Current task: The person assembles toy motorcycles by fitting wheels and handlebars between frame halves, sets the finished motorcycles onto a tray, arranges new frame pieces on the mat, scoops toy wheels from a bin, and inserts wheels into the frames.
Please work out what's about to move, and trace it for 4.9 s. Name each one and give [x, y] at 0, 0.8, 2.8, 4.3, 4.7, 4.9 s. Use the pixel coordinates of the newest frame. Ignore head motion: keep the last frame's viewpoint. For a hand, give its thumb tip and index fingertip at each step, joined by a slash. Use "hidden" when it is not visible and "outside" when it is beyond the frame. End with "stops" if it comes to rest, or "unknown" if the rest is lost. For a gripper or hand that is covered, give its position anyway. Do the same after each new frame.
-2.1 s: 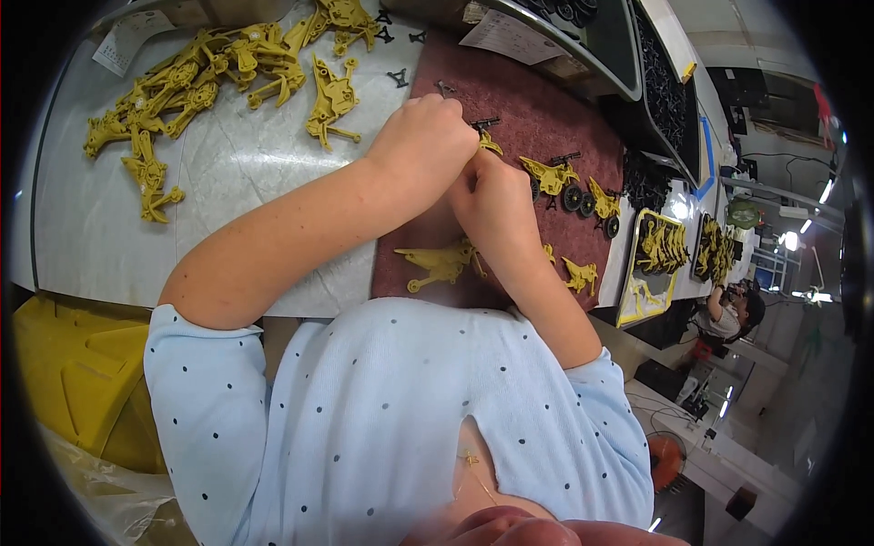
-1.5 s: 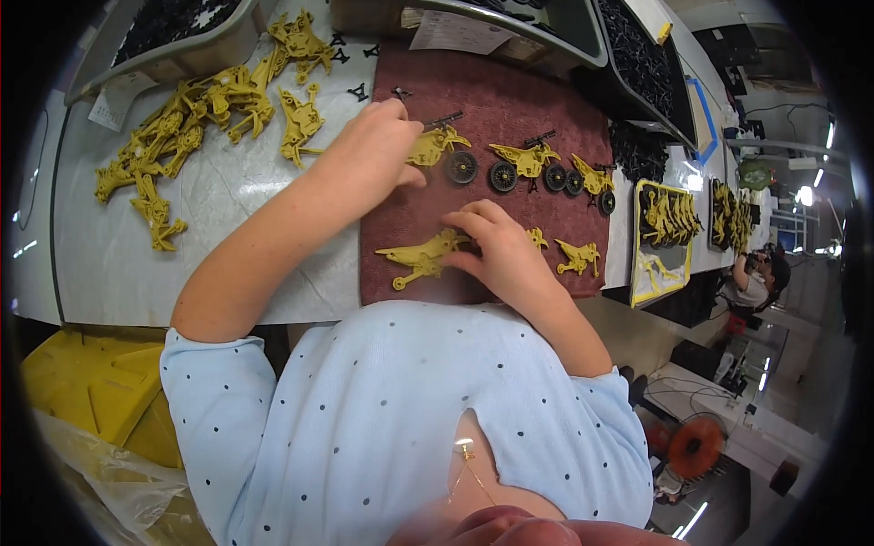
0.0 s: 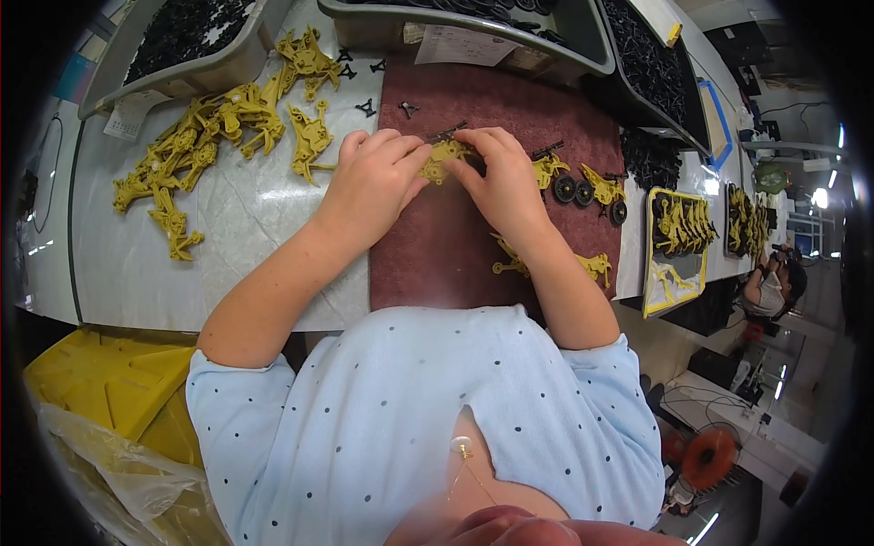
yellow toy motorcycle with black wheels: [437, 160] [442, 155] [421, 162] [424, 160] [417, 177] [423, 175]
yellow motorcycle frame half: [437, 161] [442, 155] [421, 163] [422, 161] [415, 178] [422, 176]
black toy handlebar: [447, 132] [440, 137] [427, 140] [444, 132] hidden hidden
left hand: [417, 184]/[428, 151] [420, 182]/[430, 152] [405, 176]/[417, 146] [407, 176]/[410, 143] [415, 196]/[420, 168] [412, 187]/[420, 162]
right hand: [449, 164]/[459, 137] [440, 166]/[457, 132] [426, 169]/[440, 108] [493, 192]/[491, 158] [441, 186]/[434, 166] [438, 184]/[439, 166]

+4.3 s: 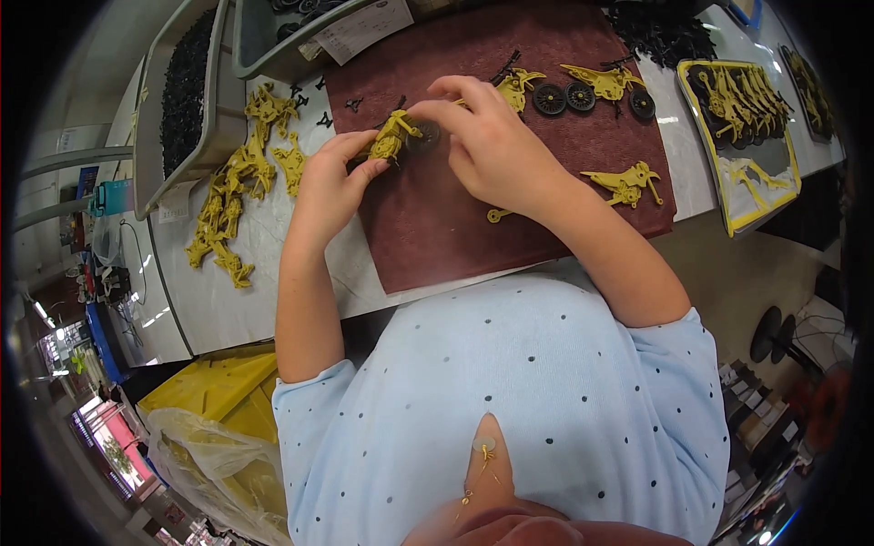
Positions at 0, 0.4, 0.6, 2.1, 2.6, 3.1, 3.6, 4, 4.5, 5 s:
yellow toy motorcycle with black wheels: [391, 139] [388, 158] [386, 155] [400, 152] [407, 153] [412, 146] [378, 144] [380, 149] [319, 141] [358, 203]
yellow motorcycle frame half: [391, 141] [388, 159] [387, 156] [400, 152] [407, 153] [412, 146] [378, 144] [380, 149] [319, 141] [358, 203]
black toy handlebar: [397, 106] hidden hidden hidden hidden hidden hidden hidden [408, 148] [404, 134]
small black toy kickstand: hidden hidden [393, 154] [400, 164] [411, 148] [420, 144] [417, 157] [424, 169] [335, 165] hidden
left hand: [379, 161]/[371, 132] [395, 175]/[391, 148] [387, 169]/[377, 145] [396, 166]/[383, 153] [399, 157]/[390, 151] [410, 165]/[393, 150] [384, 184]/[370, 163] [389, 198]/[379, 180] [321, 176]/[305, 159] [371, 225]/[348, 195]
right hand: [451, 140]/[422, 111] [414, 156]/[396, 141] [406, 156]/[395, 140] [417, 169]/[406, 154] [422, 145]/[415, 138] [426, 161]/[430, 138] [418, 171]/[414, 152] [420, 176]/[417, 166] [440, 110]/[427, 96] [421, 138]/[417, 123]

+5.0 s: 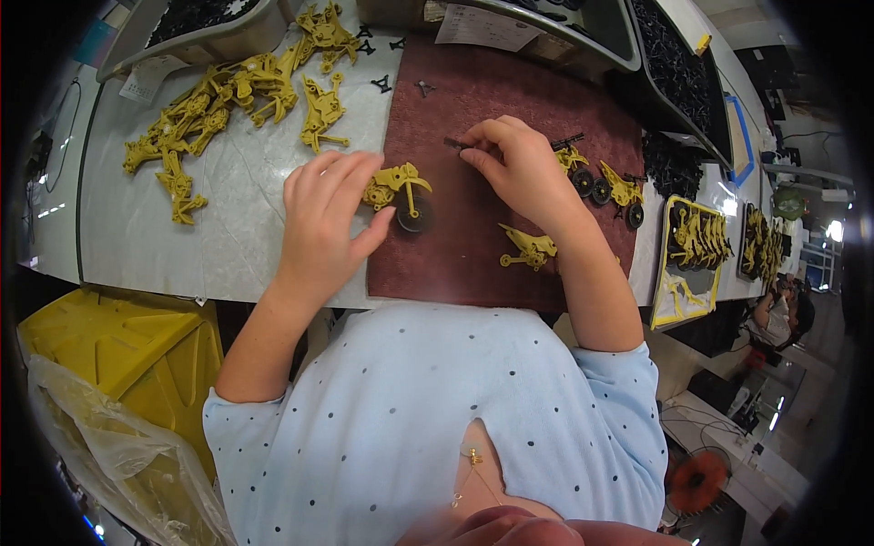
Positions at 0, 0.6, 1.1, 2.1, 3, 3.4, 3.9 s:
yellow toy motorcycle with black wheels: [385, 188] [404, 210] [400, 215] [403, 197] [402, 191] [390, 193] [432, 184]
yellow motorcycle frame half: [385, 188] [405, 211] [411, 225] [403, 199] [402, 191] [390, 193] [432, 184]
black toy handlebar: [459, 145] [422, 166] [414, 197] [410, 174] [421, 169] [410, 169] [466, 153]
left hand: [383, 216]/[382, 176] [390, 227]/[399, 190] [395, 236]/[405, 203] [404, 216]/[414, 187] [394, 211]/[404, 168] [341, 221]/[362, 166] [387, 220]/[400, 166]
right hand: [469, 157]/[470, 141] [433, 182]/[434, 173] [433, 204]/[432, 194] [433, 176]/[433, 170] [430, 211]/[434, 170] [437, 208]/[441, 176] [480, 182]/[481, 167]

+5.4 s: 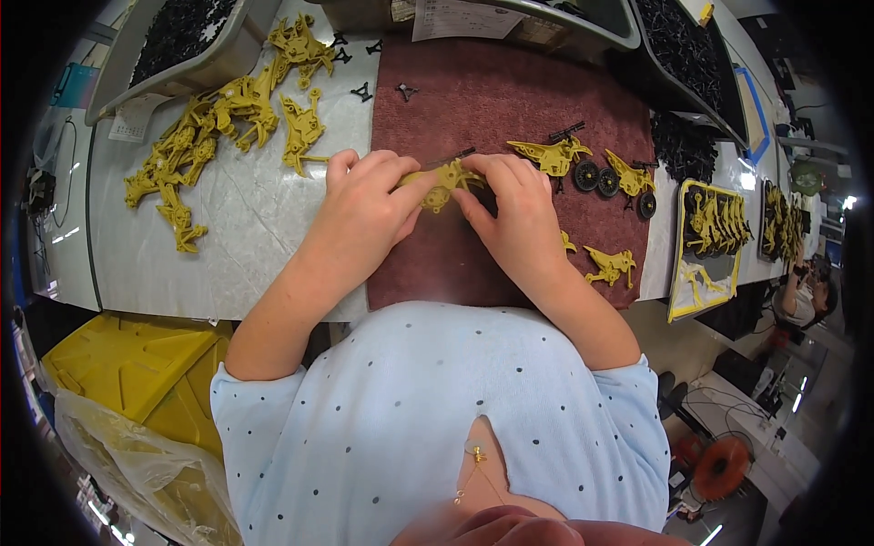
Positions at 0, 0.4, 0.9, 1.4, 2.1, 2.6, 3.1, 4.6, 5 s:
black toy handlebar: [460, 154] [460, 154] [448, 162] hidden hidden hidden [434, 165] hidden [438, 150]
left hand: [413, 207]/[433, 179] [409, 208]/[432, 178] [422, 208]/[435, 178] [423, 206]/[433, 179] [423, 201]/[424, 196] [418, 208]/[413, 208] [422, 218]/[429, 193] [415, 210]/[427, 192] [418, 214]/[428, 183]
right hand: [463, 196]/[469, 164] [460, 196]/[466, 164] [453, 199]/[463, 161] [439, 202]/[462, 151] [448, 188]/[450, 140] [461, 193]/[450, 147] [457, 174]/[463, 136] [438, 200]/[457, 165] [444, 190]/[468, 168]

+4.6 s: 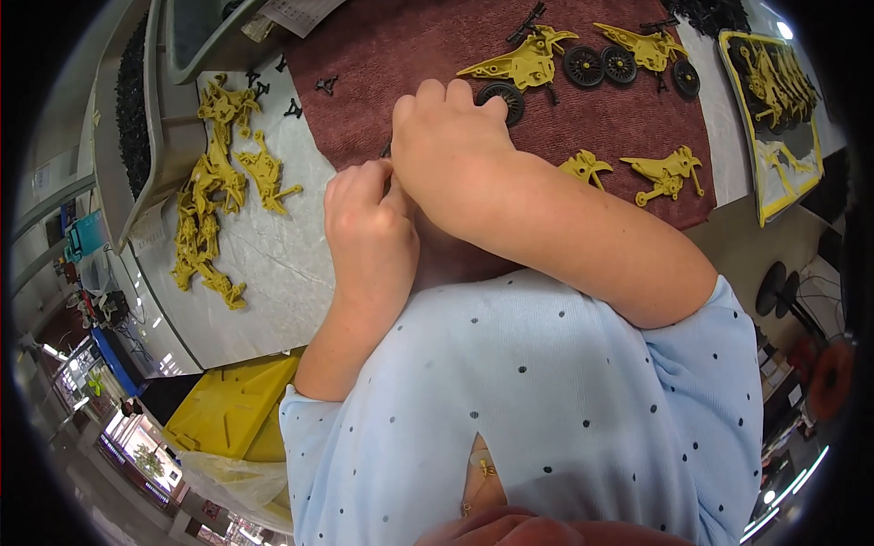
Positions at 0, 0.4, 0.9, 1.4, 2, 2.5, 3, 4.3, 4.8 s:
yellow toy motorcycle with black wheels: hidden [410, 162] [414, 174] [409, 168] [374, 126] [346, 114] [348, 117] [338, 123] [338, 123]
yellow motorcycle frame half: hidden [411, 165] [415, 179] [410, 172] [374, 128] [346, 114] [348, 117] [338, 123] [338, 123]
black toy handlebar: hidden [393, 122] [410, 156] [414, 152] [374, 90] [340, 77] [337, 79] stops
yellow motorcycle frame half: [582, 168] [582, 168] [582, 168] [582, 168] [582, 168] [542, 171] [539, 170] [521, 72] [526, 67]
left hand: [401, 192]/[404, 168] [407, 195]/[395, 162] [407, 201]/[372, 166] [395, 188]/[377, 165] [359, 152]/[344, 136] [322, 110]/[316, 87] [341, 93]/[352, 77] [511, 100]/[504, 52] [523, 95]/[518, 54]
right hand: [428, 167]/[432, 121] [420, 158]/[442, 121] [442, 174]/[422, 138] [444, 164]/[417, 135] [475, 132]/[447, 95] [565, 180]/[561, 137] [562, 178]/[561, 136] [556, 58]/[534, 32] [545, 65]/[530, 36]

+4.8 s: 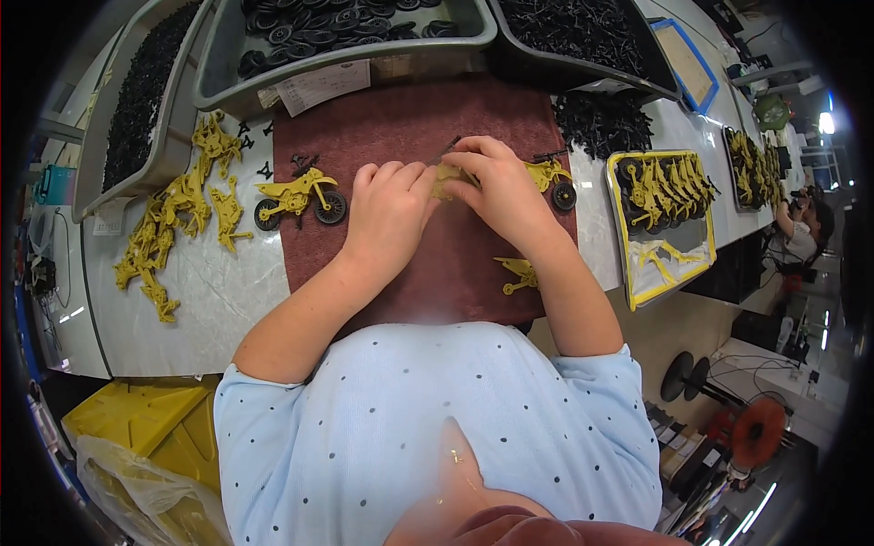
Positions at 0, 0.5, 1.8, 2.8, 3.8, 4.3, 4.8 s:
yellow toy motorcycle with black wheels: [444, 177] [447, 175] [451, 173] [441, 176] [423, 173] [416, 172] [436, 179]
left hand: [432, 203]/[435, 172] [432, 202]/[432, 171] [434, 203]/[434, 173] [431, 205]/[434, 184] [409, 194]/[417, 166] [403, 191]/[415, 168] [427, 197]/[425, 168]
right hand: [453, 183]/[448, 158] [446, 189]/[448, 159] [446, 184]/[451, 158] [433, 191]/[460, 159] [546, 206]/[556, 189] [539, 205]/[550, 191] [443, 177]/[468, 148]

